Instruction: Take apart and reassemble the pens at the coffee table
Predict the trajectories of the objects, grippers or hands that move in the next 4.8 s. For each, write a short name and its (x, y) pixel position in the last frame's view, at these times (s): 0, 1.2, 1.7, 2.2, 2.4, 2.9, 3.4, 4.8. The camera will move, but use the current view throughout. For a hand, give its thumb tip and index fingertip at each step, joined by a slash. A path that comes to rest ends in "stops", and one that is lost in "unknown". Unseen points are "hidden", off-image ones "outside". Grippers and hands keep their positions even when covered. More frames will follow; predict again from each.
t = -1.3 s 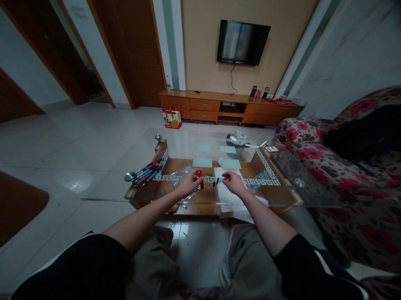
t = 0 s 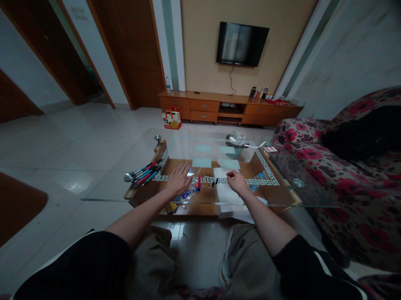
thin ink refill: (222, 177) (221, 178) (218, 179) (217, 179) (217, 179) (219, 177) (212, 174) (211, 174)
left hand: (192, 177)/(192, 166) (194, 177)/(195, 169) (202, 183)/(203, 174) (201, 183)/(200, 178) (201, 184)/(199, 179) (204, 183)/(203, 178) (209, 183)/(208, 183) (211, 183)/(209, 182)
right hand: (230, 178)/(227, 175) (227, 179)/(225, 177) (222, 182)/(223, 180) (222, 182)/(223, 181) (222, 183)/(223, 181) (226, 178)/(226, 177) (216, 173)/(214, 173) (217, 174)/(212, 172)

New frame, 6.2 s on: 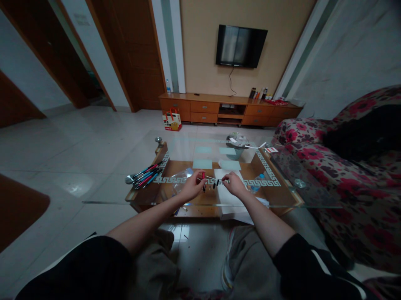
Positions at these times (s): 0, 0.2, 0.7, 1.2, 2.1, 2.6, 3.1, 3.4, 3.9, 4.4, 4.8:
red pen barrel: (203, 180) (203, 179) (203, 178) (203, 177) (203, 179) (207, 180) (207, 181) (207, 184) (208, 186) (204, 185) (204, 185)
thin ink refill: (214, 178) (214, 178) (219, 169) (219, 169) (214, 173) (212, 175) (211, 176) (210, 176) (210, 175) (204, 174) (204, 172)
left hand: (207, 180)/(206, 174) (207, 180)/(207, 174) (207, 180)/(207, 174) (207, 180)/(207, 175) (209, 181)/(208, 179) (211, 182)/(213, 180) (212, 182)/(212, 184) (214, 184)/(213, 182) (213, 184)/(213, 176) (208, 178)/(207, 175) (208, 176)/(207, 176)
right hand: (224, 182)/(223, 181) (225, 182)/(224, 182) (228, 175)/(227, 175) (225, 171)/(223, 170) (225, 166)/(223, 167) (217, 170)/(216, 170) (213, 174)/(214, 175) (212, 176)/(213, 178) (212, 176)/(211, 179) (225, 179)/(221, 177) (224, 183)/(220, 178)

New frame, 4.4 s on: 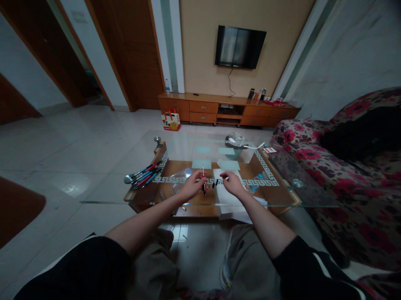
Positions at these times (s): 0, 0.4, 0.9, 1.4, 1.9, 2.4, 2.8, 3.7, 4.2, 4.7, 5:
thin ink refill: (203, 173) (203, 172) (200, 170) (200, 170) (200, 170) (202, 172) (202, 172) (209, 173) (211, 175) stops
left hand: (208, 178)/(206, 175) (207, 176)/(206, 176) (202, 170)/(202, 174) (203, 172)/(202, 174) (203, 172)/(203, 175) (203, 170)/(204, 173) (204, 172)/(205, 174) (209, 178)/(210, 181) stops
right hand: (224, 179)/(220, 176) (223, 183)/(219, 178) (209, 189)/(210, 184) (205, 194)/(208, 190) (212, 188)/(211, 186) (226, 180)/(222, 175) (222, 183)/(220, 180) (221, 172)/(219, 171) (219, 171)/(216, 170) stops

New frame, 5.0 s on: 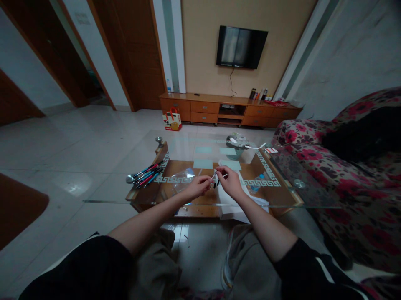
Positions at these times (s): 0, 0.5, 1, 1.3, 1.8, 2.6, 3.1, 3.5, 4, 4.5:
black pen grip section: (218, 182) (218, 182) (218, 182) (218, 182) (218, 182) (218, 182) (218, 181) (218, 172) stops
right hand: (219, 172)/(216, 170) (216, 176)/(214, 170) (214, 175)/(214, 168) (214, 176)/(214, 168) (223, 172)/(223, 168) (222, 180)/(219, 175) (220, 181)/(218, 179) (224, 170)/(221, 170) stops

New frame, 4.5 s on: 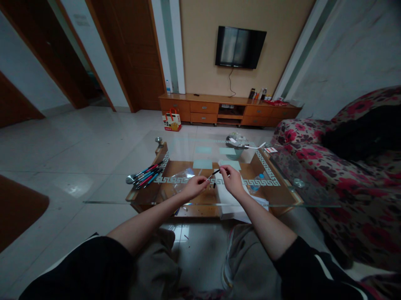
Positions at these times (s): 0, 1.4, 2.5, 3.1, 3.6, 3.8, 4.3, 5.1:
black pen grip section: (216, 172) (214, 174) (212, 178) stops
right hand: (222, 169)/(220, 169) (219, 171)/(217, 172) (213, 179)/(211, 178) (212, 181)/(214, 182) stops

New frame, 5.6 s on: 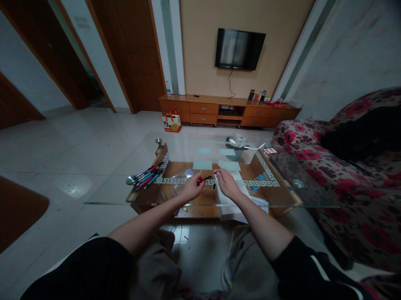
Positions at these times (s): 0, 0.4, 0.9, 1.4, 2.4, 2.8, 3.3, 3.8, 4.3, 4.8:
small black pen tip cap: (214, 187) (215, 183) (217, 178) stops
left hand: (205, 182)/(204, 183) (204, 181)/(202, 183) (204, 181)/(203, 183) (205, 182)/(204, 182) (203, 182)/(206, 181) (204, 182)/(206, 181) (204, 182)/(206, 181) (205, 183)/(207, 181) (206, 185)/(209, 179) (206, 184)/(212, 177)
right hand: (218, 174)/(215, 175) (216, 187)/(214, 183) (218, 181)/(217, 179) (219, 180)/(217, 178) (219, 177)/(215, 175) (219, 177)/(214, 175) (219, 178)/(214, 176) (218, 178)/(213, 177) (215, 181)/(211, 177) (215, 182)/(211, 175)

